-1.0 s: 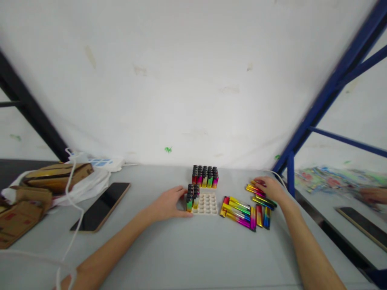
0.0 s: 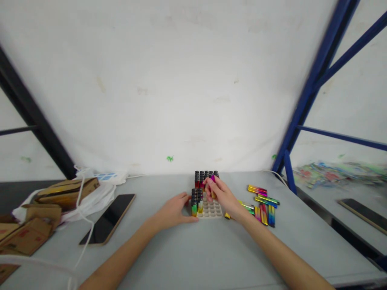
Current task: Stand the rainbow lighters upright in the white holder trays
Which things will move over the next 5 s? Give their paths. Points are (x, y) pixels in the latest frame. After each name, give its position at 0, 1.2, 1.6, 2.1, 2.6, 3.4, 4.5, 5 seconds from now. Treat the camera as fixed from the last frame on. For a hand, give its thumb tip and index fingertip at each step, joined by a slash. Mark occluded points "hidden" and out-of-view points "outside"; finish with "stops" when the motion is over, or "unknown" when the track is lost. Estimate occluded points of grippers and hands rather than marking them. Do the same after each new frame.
magenta and gold lighter: (213, 185) (201, 206) stops
red and gold lighter: (258, 188) (258, 188) (258, 188) (258, 188) (257, 188) (256, 187) (226, 187) (220, 189)
right hand: (207, 179)/(204, 185) (202, 198)/(208, 204) (200, 206)/(207, 210) (203, 202)/(213, 207) (247, 195)/(249, 194) (258, 183)/(255, 179) (219, 184)/(225, 192) (211, 189)/(219, 201)

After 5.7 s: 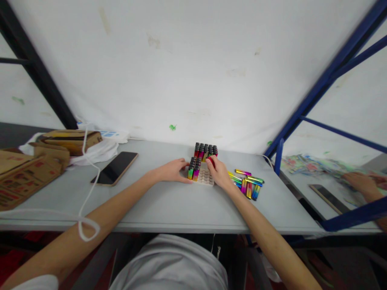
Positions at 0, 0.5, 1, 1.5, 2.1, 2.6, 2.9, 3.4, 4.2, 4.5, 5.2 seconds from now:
red and gold lighter: (210, 162) (205, 163) stops
magenta and gold lighter: (243, 172) (243, 172) (243, 172) (243, 172) (242, 171) (243, 167) (234, 155) (218, 161) (216, 161) (208, 165) (203, 168)
right hand: (206, 160)/(208, 165) (205, 162)/(205, 164) (205, 164)/(205, 165) (204, 166)/(205, 169) (240, 170)/(241, 172) (240, 169)/(243, 169) (232, 155)/(233, 155) (216, 155)/(214, 162) (212, 158)/(212, 166) (207, 162)/(212, 170) (202, 169)/(207, 172)

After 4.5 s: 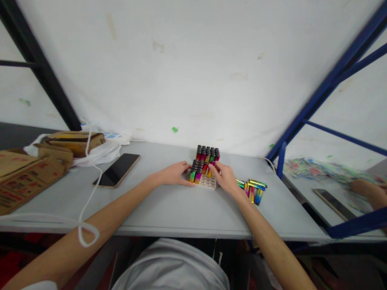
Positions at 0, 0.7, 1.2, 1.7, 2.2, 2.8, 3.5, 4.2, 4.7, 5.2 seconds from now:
yellow gold lighter: (237, 179) (237, 179) (237, 179) (238, 170) (236, 161) (227, 163) (215, 169) (206, 174) stops
right hand: (209, 165)/(214, 173) (204, 172)/(208, 175) (238, 177)/(237, 179) (238, 174)/(239, 175) (236, 155)/(235, 162) (223, 159)/(226, 171) (214, 164)/(214, 172) (206, 172)/(209, 177) (210, 169)/(213, 175) (228, 181)/(228, 179)

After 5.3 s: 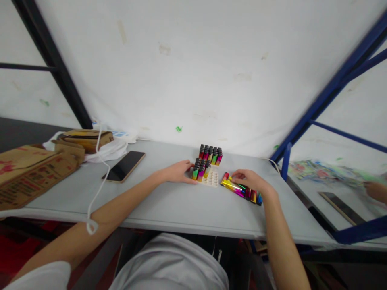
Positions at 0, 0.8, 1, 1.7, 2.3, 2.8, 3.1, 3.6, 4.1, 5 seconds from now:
green and gold lighter: (238, 181) (231, 167) (226, 172) (229, 169) (218, 168) (209, 173) stops
yellow gold lighter: (235, 185) (235, 185) (235, 185) (235, 185) (235, 185) (235, 185) (235, 185) (235, 185) (234, 169) (219, 164)
right hand: (231, 180)/(232, 179) (225, 166)/(226, 166) (225, 162)/(224, 171) (222, 165)/(228, 174) (218, 164)/(219, 172) (210, 169)/(213, 178) (205, 174)/(212, 180) (232, 173)/(234, 177) (233, 171)/(232, 173) (216, 158)/(220, 171)

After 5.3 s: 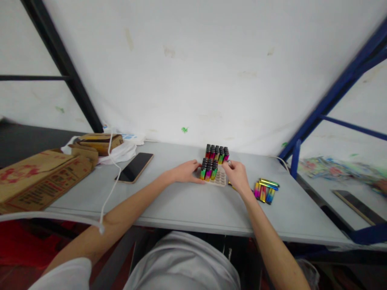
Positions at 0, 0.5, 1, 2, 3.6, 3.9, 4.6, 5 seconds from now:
yellow gold lighter: (229, 164) (223, 164) (220, 167) (213, 177) stops
green and gold lighter: (268, 185) (268, 185) (268, 185) (268, 185) (269, 182) (261, 179) (263, 172) (261, 164)
blue and gold lighter: (270, 182) (270, 182) (270, 182) (270, 182) (270, 182) (263, 176) (258, 175) (258, 176)
right hand: (222, 162)/(230, 172) (218, 161)/(226, 170) (216, 163)/(223, 171) (215, 175)/(214, 173) (269, 186)/(267, 179) (263, 182)/(266, 180) (257, 175)/(259, 173) (257, 163)/(254, 165)

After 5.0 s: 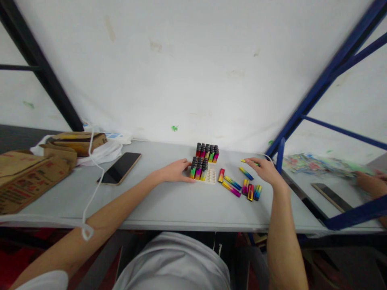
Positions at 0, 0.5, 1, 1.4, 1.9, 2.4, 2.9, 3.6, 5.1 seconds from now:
green and gold lighter: (250, 161) (219, 166) (215, 165) (212, 165) (212, 164) (215, 161) (211, 166) stops
blue and gold lighter: (246, 173) (246, 173) (246, 173) (246, 173) (246, 173) (246, 173) (246, 173) (246, 173) (225, 156)
right hand: (246, 161)/(243, 163) (216, 165)/(217, 170) unknown

